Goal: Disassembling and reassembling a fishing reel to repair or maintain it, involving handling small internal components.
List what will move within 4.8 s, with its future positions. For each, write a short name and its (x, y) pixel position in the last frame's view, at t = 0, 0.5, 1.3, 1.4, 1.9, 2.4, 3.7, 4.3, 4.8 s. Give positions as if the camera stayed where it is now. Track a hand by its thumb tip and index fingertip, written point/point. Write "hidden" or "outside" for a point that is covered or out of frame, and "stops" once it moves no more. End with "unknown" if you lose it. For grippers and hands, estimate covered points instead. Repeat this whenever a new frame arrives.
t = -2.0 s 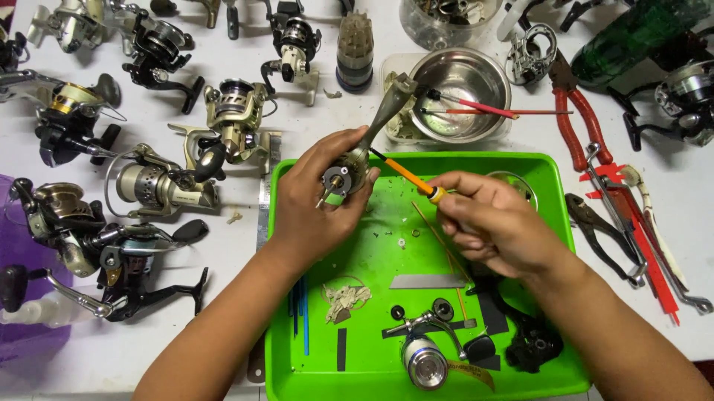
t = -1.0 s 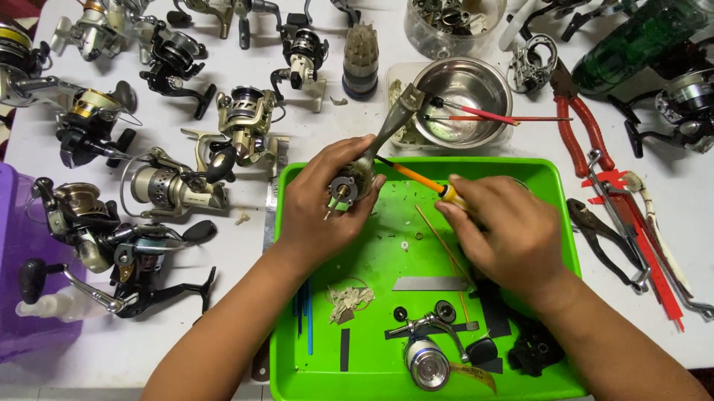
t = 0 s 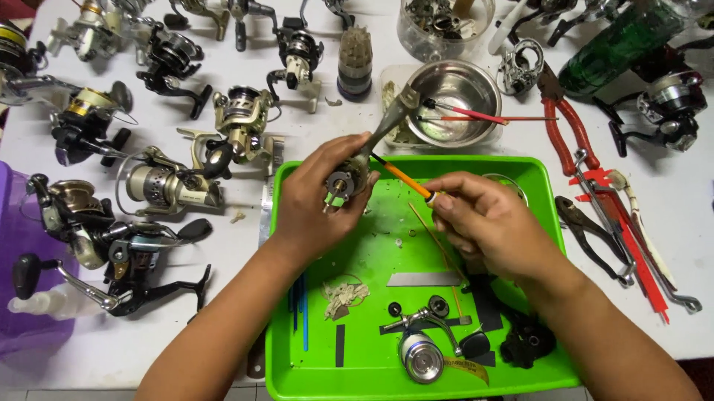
left hand: (376, 178)/(367, 142) (372, 174)/(361, 138) (373, 178)/(364, 139) (373, 177)/(364, 138) (370, 174)/(357, 126) (372, 178)/(368, 134) (367, 176)/(359, 135) (369, 175)/(361, 134) (374, 181)/(368, 141)
right hand: (441, 203)/(425, 191) (434, 202)/(428, 188) (435, 200)/(419, 184) (434, 201)/(417, 185) (425, 216)/(421, 168) (433, 203)/(417, 186) (437, 210)/(422, 190) (433, 213)/(424, 183) (434, 221)/(418, 189)

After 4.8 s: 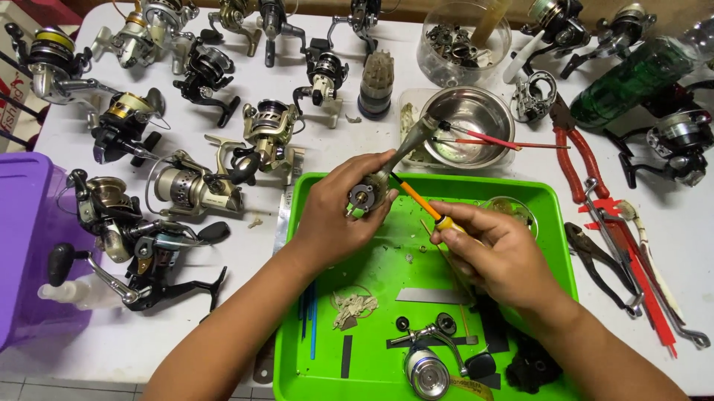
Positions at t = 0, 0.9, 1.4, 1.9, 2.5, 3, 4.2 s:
grey-olive fishing reel body: (376, 182) (377, 183) (327, 136) (326, 137) (352, 142) (383, 163) (392, 170)
orange and yellow screwdriver: (440, 219) (437, 218) (443, 233) (392, 229) (427, 215) (449, 194) (444, 207)
left hand: (394, 193)/(393, 156) (395, 195)/(395, 156) (348, 148)/(330, 118) (338, 145)/(322, 127) (344, 169)/(352, 126) (382, 195)/(384, 131) (398, 205)/(394, 140)
right hand: (449, 235)/(435, 204) (447, 224)/(429, 200) (437, 244)/(420, 230) (391, 233)/(390, 229) (407, 224)/(403, 219) (411, 192)/(404, 191) (402, 208)/(404, 204)

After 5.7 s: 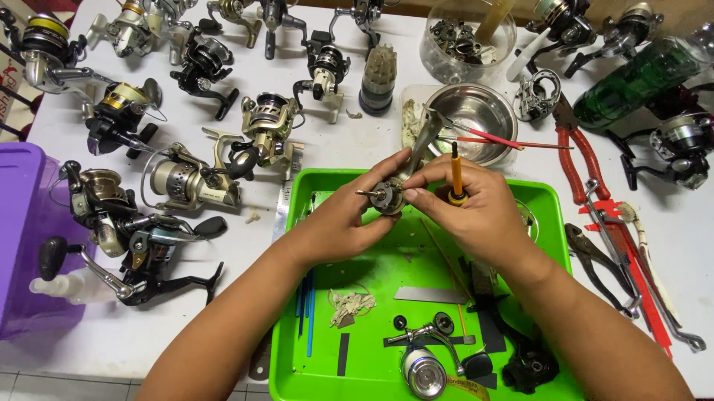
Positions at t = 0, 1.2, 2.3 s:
grey-olive fishing reel body: (399, 184) (394, 173) (360, 149)
orange and yellow screwdriver: (457, 187) (458, 192) (462, 230)
left hand: (393, 216)/(407, 150) (392, 207)/(395, 140) (354, 181)/(353, 139)
right hand: (408, 192)/(407, 184) (420, 182)/(419, 181) (452, 244)/(431, 222)

